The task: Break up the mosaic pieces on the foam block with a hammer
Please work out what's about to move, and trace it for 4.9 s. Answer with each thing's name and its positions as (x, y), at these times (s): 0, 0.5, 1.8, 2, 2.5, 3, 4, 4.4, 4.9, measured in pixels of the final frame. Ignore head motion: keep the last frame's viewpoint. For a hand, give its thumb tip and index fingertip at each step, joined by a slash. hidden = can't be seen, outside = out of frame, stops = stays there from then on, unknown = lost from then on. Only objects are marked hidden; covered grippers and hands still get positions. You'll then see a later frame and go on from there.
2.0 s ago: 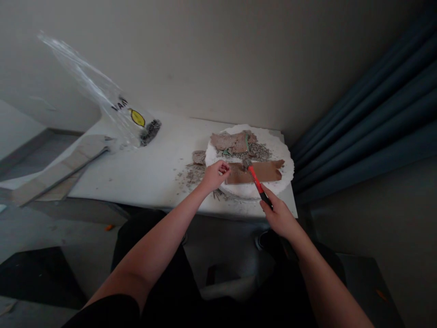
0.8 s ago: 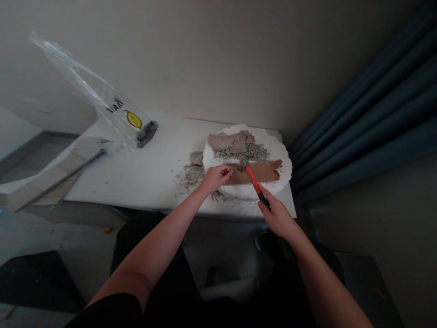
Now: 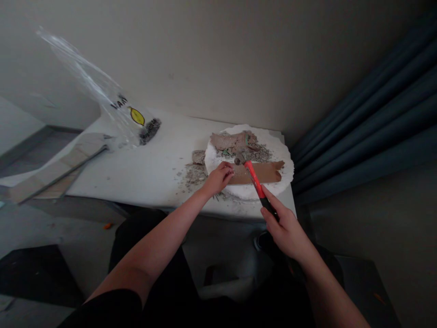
left hand: (234, 176)/(233, 177) (233, 177)/(233, 178) (209, 189)/(209, 190) (208, 189)/(209, 187) (229, 172)/(229, 171) (234, 175)/(235, 175) stops

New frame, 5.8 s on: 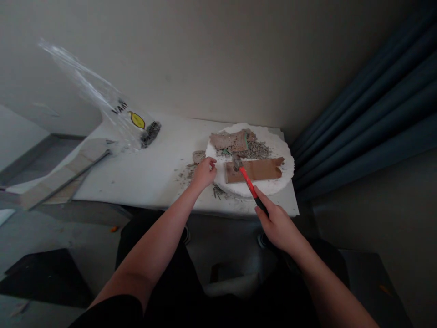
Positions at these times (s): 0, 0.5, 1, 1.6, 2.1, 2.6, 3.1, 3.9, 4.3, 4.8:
hammer with red and black handle: (253, 190) (261, 185) (259, 186) (259, 186) stops
left hand: (213, 169)/(216, 163) (211, 192)/(209, 192) (219, 192)/(217, 191) (211, 187)/(209, 185) (206, 187)/(205, 184) (205, 172)/(203, 171) (235, 170)/(234, 171) (237, 174)/(237, 174) stops
right hand: (257, 210)/(255, 187) (265, 203)/(263, 184) (264, 204)/(262, 184) (264, 204)/(262, 184) (264, 205)/(261, 184) (264, 205)/(261, 184) (264, 204)/(262, 184) (264, 204)/(261, 184) (264, 204)/(261, 184) (262, 207)/(260, 185)

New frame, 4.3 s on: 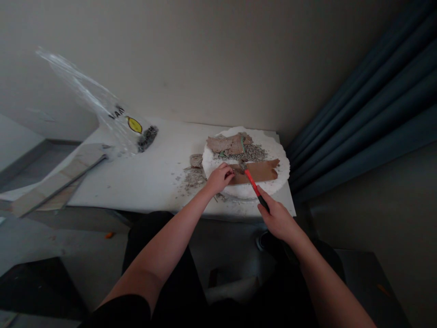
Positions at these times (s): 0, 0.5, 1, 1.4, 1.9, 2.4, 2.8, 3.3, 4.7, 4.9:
left hand: (233, 175)/(233, 177) (233, 176)/(233, 178) (234, 177)/(233, 177) (235, 176)/(233, 178) (222, 172)/(226, 167) (200, 164)/(205, 159) (198, 180)/(198, 180) (204, 180)/(203, 180) (236, 174)/(236, 173) (236, 174)/(237, 174)

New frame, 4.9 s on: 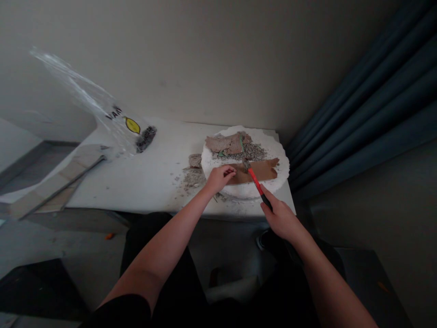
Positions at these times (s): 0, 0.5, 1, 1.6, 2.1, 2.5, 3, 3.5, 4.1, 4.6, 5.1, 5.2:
hammer with red and black handle: (259, 187) (259, 187) (258, 188) (251, 190) (250, 192) (256, 186) stops
left hand: (235, 174)/(236, 173) (235, 174)/(236, 172) (236, 177)/(233, 167) (227, 173)/(226, 160) (202, 167)/(201, 158) (203, 188)/(200, 187) (208, 194)/(207, 193) (204, 190)/(203, 188) (223, 168)/(222, 166) (235, 171)/(231, 170) (235, 173)/(233, 173) (235, 174)/(234, 173)
right hand: (263, 204)/(261, 184) (263, 203)/(261, 184) (261, 207)/(259, 184) (257, 209)/(253, 187) (256, 210)/(253, 189) (262, 205)/(259, 185) stops

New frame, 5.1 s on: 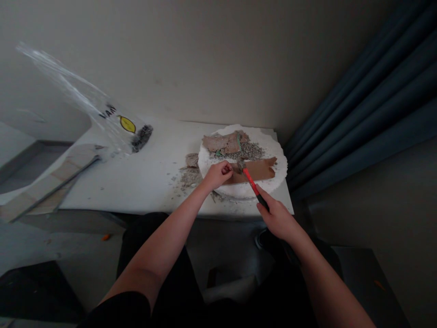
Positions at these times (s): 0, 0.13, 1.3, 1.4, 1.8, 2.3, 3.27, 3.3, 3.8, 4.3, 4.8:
hammer with red and black handle: (254, 187) (254, 186) (251, 189) (254, 188) (253, 187) (249, 190) (264, 184) stops
left hand: (232, 173)/(231, 173) (233, 173)/(231, 173) (234, 176)/(231, 166) (234, 176)/(231, 166) (234, 177)/(232, 164) (213, 166)/(210, 155) (212, 200)/(214, 202) (212, 200)/(214, 202) (213, 205)/(219, 202) (236, 180)/(236, 179) (234, 173)/(235, 171)
right hand: (259, 205)/(256, 185) (259, 205)/(256, 184) (259, 207)/(255, 185) (259, 207)/(255, 184) (257, 208)/(254, 185) (255, 209)/(252, 187) (265, 199)/(265, 180) stops

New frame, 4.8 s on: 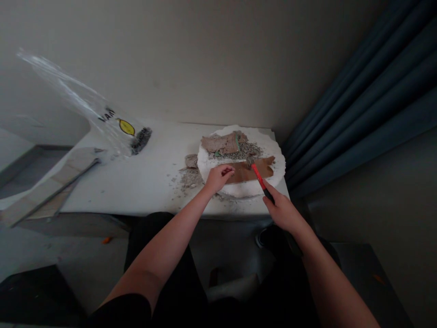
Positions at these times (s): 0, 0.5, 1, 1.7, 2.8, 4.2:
hammer with red and black handle: (262, 183) (262, 183) (262, 183) (258, 183) (252, 185) (256, 173)
left hand: (233, 173)/(234, 171) (234, 173)/(235, 172) (234, 173)/(235, 172) (235, 174)/(232, 165) (232, 175)/(230, 163) (246, 247)/(250, 242)
right hand: (264, 198)/(263, 179) (264, 198)/(262, 179) (264, 198)/(262, 179) (263, 202)/(261, 180) (259, 204)/(255, 182) (254, 182)/(258, 175)

